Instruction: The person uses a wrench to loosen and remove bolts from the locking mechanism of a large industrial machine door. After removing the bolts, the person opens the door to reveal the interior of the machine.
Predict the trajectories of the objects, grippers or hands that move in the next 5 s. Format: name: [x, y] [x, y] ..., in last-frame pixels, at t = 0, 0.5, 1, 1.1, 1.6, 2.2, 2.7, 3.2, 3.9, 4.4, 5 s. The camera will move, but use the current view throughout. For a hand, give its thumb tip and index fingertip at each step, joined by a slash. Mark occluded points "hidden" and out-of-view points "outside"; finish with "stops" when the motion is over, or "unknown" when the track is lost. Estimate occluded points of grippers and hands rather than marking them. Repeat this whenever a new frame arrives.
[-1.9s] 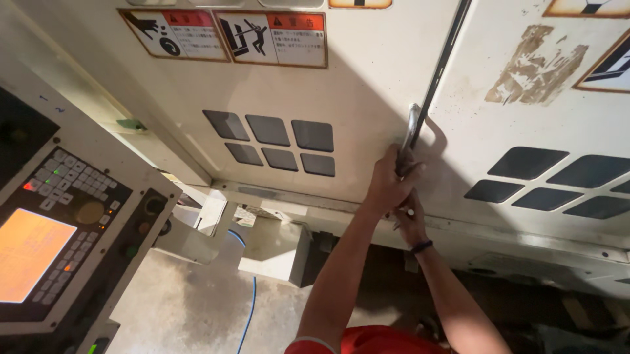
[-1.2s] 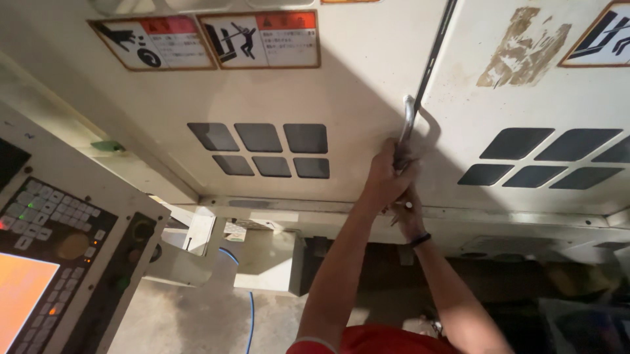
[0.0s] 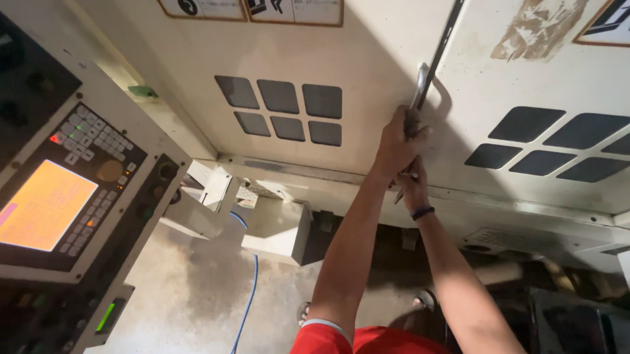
cream sliding machine door with peeled sticker patch: [539, 91] [555, 88] [542, 89] [542, 90] [542, 99] [548, 103] stops

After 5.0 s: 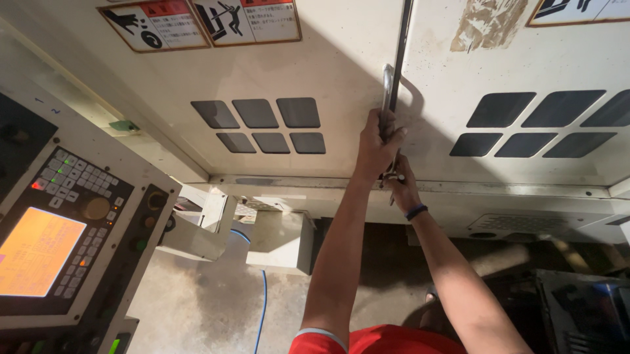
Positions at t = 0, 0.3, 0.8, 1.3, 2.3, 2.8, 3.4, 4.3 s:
cream sliding machine door with two red warning labels: [265, 83] [265, 83] [262, 85] [252, 97] [202, 141] [199, 144] [210, 141] [280, 146]
cream sliding machine door with peeled sticker patch: [518, 79] [517, 79] [522, 77] [524, 78] [564, 123] [563, 132] [565, 135] [492, 117]
bunch of metal wrenches and hex keys: [394, 181] [393, 181] [393, 177] [407, 178] [483, 188] [484, 194] [481, 194] [406, 194]
left hand: [403, 130]/[391, 118] [402, 131]/[392, 119] [396, 131]/[387, 120] [386, 128]/[375, 119] [304, 137]/[290, 141] [296, 140]/[281, 142] [307, 136]/[293, 142] [397, 142]/[379, 130]
right hand: [388, 179]/[387, 155] [386, 178]/[386, 163] [388, 178]/[388, 164] [401, 178]/[399, 158] [485, 182]/[493, 164] [490, 187]/[503, 166] [485, 186]/[503, 171] [399, 192]/[406, 171]

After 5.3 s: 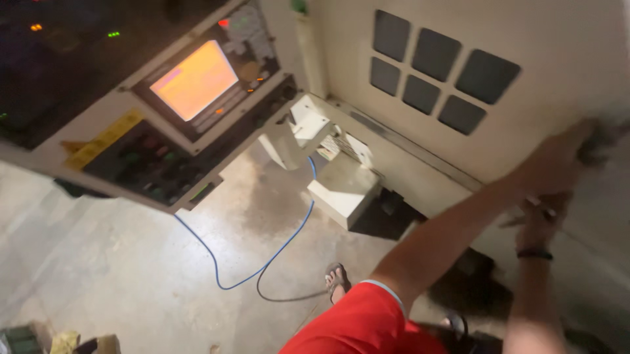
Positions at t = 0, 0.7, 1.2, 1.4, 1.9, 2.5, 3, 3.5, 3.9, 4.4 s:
cream sliding machine door with two red warning labels: [463, 64] hidden hidden hidden [468, 38] [480, 35] [470, 32] [469, 27] [471, 23] [456, 27]
cream sliding machine door with peeled sticker patch: [605, 231] hidden hidden hidden [596, 237] [602, 222] [601, 218] [604, 214] [602, 211] [610, 202]
bunch of metal wrenches and hex keys: [530, 211] [516, 210] [509, 199] [517, 201] [545, 206] [554, 208] [548, 206] [548, 201] [544, 206] [538, 206]
right hand: [526, 197]/[552, 185] [544, 196]/[527, 188] [521, 188]/[516, 180] [525, 194]/[525, 186] [552, 192]/[560, 190] [554, 201]/[569, 193] [543, 199]/[562, 192] [546, 196]/[563, 190] [541, 197]/[564, 186] [536, 199]/[553, 188]

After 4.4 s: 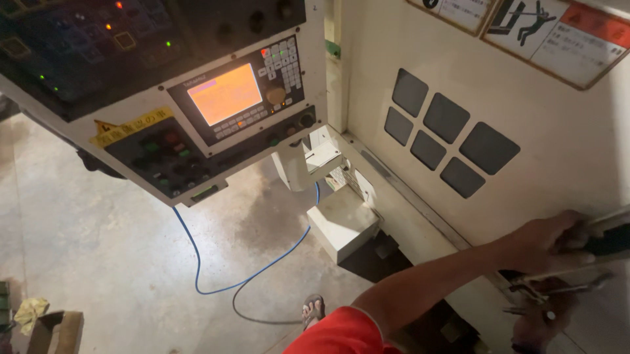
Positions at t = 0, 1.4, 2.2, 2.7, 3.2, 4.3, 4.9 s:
cream sliding machine door with two red warning labels: [477, 113] [514, 123] [562, 118] [573, 126] [573, 138] [587, 142] [592, 146]
cream sliding machine door with peeled sticker patch: [605, 315] outside outside outside outside outside outside
bunch of metal wrenches and hex keys: [532, 300] [558, 323] [558, 335] [570, 339] [566, 348] [570, 352] outside
left hand: [584, 261]/[587, 227] [617, 290]/[626, 257] outside outside outside outside outside
right hand: [531, 293]/[549, 285] [555, 310]/[573, 305] [547, 330]/[575, 321] [556, 333]/[586, 325] [554, 336]/[592, 332] [555, 341]/[590, 333] [555, 348]/[597, 344]

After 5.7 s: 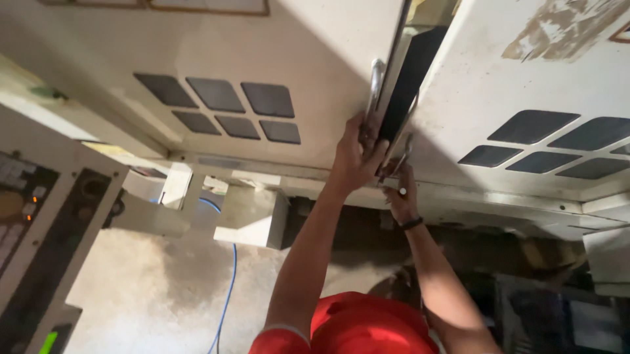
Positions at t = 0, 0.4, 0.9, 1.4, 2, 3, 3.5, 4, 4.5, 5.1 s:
cream sliding machine door with two red warning labels: [236, 74] [239, 79] [239, 82] [225, 70] [230, 66] [230, 66] [230, 66] [231, 66] [238, 65] [186, 98]
cream sliding machine door with peeled sticker patch: [532, 96] [531, 92] [530, 93] [533, 90] [523, 98] [526, 98] [530, 98] [531, 98] [538, 102] [546, 125]
bunch of metal wrenches and hex keys: [394, 187] [394, 187] [391, 190] [388, 191] [386, 192] [386, 193] [387, 194] [388, 194] [390, 195] [421, 202]
left hand: [383, 143]/[365, 114] [385, 140]/[372, 116] [386, 141]/[373, 113] [381, 141]/[366, 113] [381, 143]/[365, 114] [382, 145]/[367, 113] [383, 146]/[369, 115] [384, 146]/[371, 115] [385, 148]/[375, 118] [325, 144]/[315, 129]
right hand: [386, 185]/[390, 164] [386, 186]/[393, 162] [386, 191]/[390, 161] [382, 190]/[388, 159] [378, 190]/[386, 161] [380, 193]/[386, 162] [381, 194]/[387, 162] [382, 196]/[389, 162] [383, 195]/[391, 165] [418, 196]/[419, 175]

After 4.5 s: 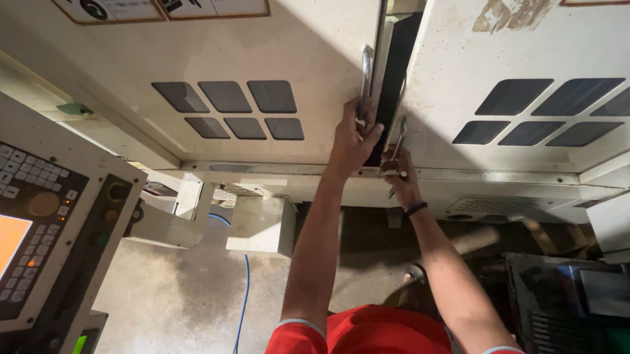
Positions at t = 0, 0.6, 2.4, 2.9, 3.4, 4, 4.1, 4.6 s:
cream sliding machine door with two red warning labels: [236, 67] [194, 102] hidden [38, 70] [38, 51] [48, 60] [45, 59] [49, 52]
cream sliding machine door with peeled sticker patch: [522, 66] [534, 86] hidden hidden hidden hidden hidden hidden
bunch of metal wrenches and hex keys: [394, 176] [425, 179] [393, 256] [296, 130] [305, 101] [314, 73] [308, 73] hidden
left hand: [380, 127]/[366, 99] [323, 131]/[313, 116] unknown
right hand: [387, 177]/[390, 147] [421, 173]/[420, 154] [390, 264]/[392, 253] [297, 120]/[299, 121] [283, 68]/[283, 68] [315, 61]/[316, 60] [314, 61]/[315, 59] [307, 63]/[309, 59]

